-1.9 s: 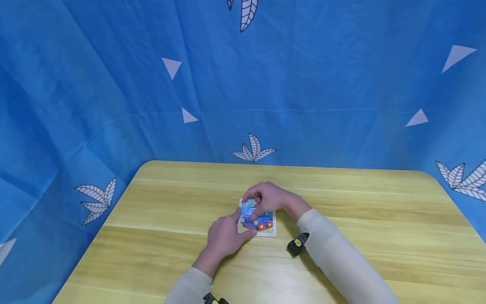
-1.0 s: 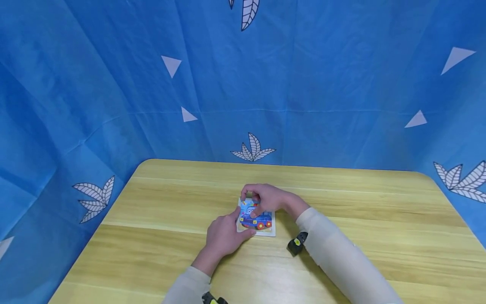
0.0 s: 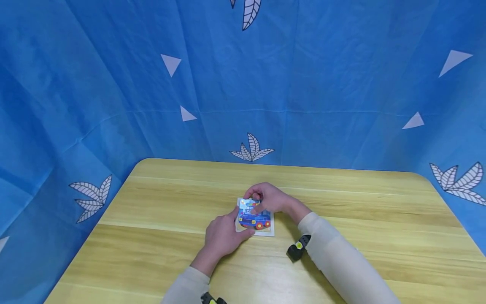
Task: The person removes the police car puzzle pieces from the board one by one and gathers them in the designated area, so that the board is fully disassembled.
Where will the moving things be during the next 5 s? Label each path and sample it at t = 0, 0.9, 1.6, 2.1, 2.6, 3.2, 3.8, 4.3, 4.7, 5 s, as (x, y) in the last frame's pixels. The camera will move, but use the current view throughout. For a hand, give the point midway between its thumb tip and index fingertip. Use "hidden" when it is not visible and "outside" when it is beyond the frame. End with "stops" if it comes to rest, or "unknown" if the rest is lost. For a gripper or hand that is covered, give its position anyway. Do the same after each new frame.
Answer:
light blue corner puzzle piece with small emblem: (245, 203) (245, 204) (246, 205) (247, 204) (253, 203) (271, 204) (289, 203) (290, 202) stops
right hand: (249, 205) (249, 203) (248, 207) (248, 205) (255, 203) (273, 204) (291, 203) (293, 202) (293, 203) (288, 206)

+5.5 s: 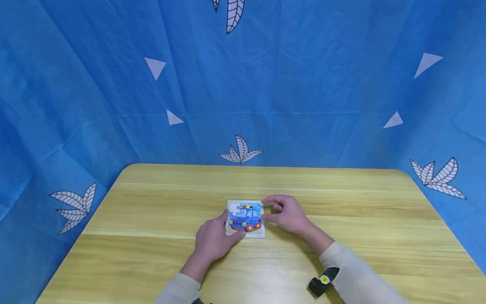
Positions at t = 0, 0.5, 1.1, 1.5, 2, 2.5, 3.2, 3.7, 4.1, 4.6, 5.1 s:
puzzle piece with police siren lights: (246, 207) (246, 207) (246, 207) (246, 207) (247, 206) (246, 205) (245, 209) (245, 209) (246, 211) (251, 214) (273, 220)
right hand: (262, 209) (249, 208) (249, 209) (250, 208) (252, 208) (251, 208) (249, 210) (246, 212) (248, 213) (255, 217) (276, 221)

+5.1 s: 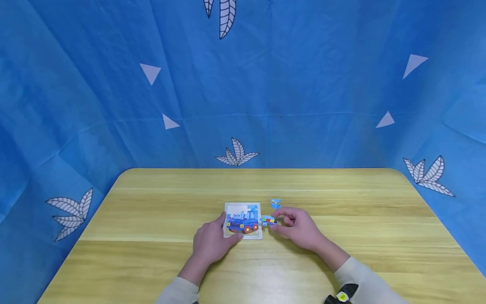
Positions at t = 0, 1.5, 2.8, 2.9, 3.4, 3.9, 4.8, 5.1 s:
puzzle piece with police siren lights: (269, 221) (293, 204) stops
right hand: (272, 221) (295, 203) (290, 208) (288, 209) (272, 218) (257, 215) (255, 211) (254, 211)

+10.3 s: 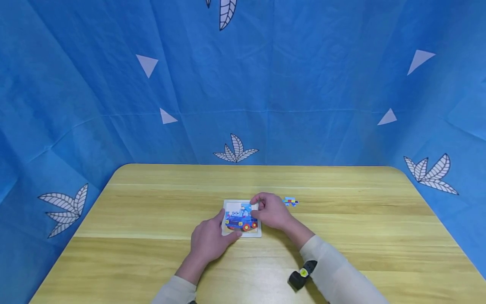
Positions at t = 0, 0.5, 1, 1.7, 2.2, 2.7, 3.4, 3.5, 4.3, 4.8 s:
light blue corner puzzle piece with sky and car roof: (247, 209) (246, 212) (245, 213) (252, 217) (265, 221) (283, 220) (305, 211) (306, 209) (306, 203) (305, 203)
right hand: (253, 208) (251, 212) (249, 214) (256, 217) (270, 220) (288, 221) (309, 211) (311, 210) (309, 203) (309, 202)

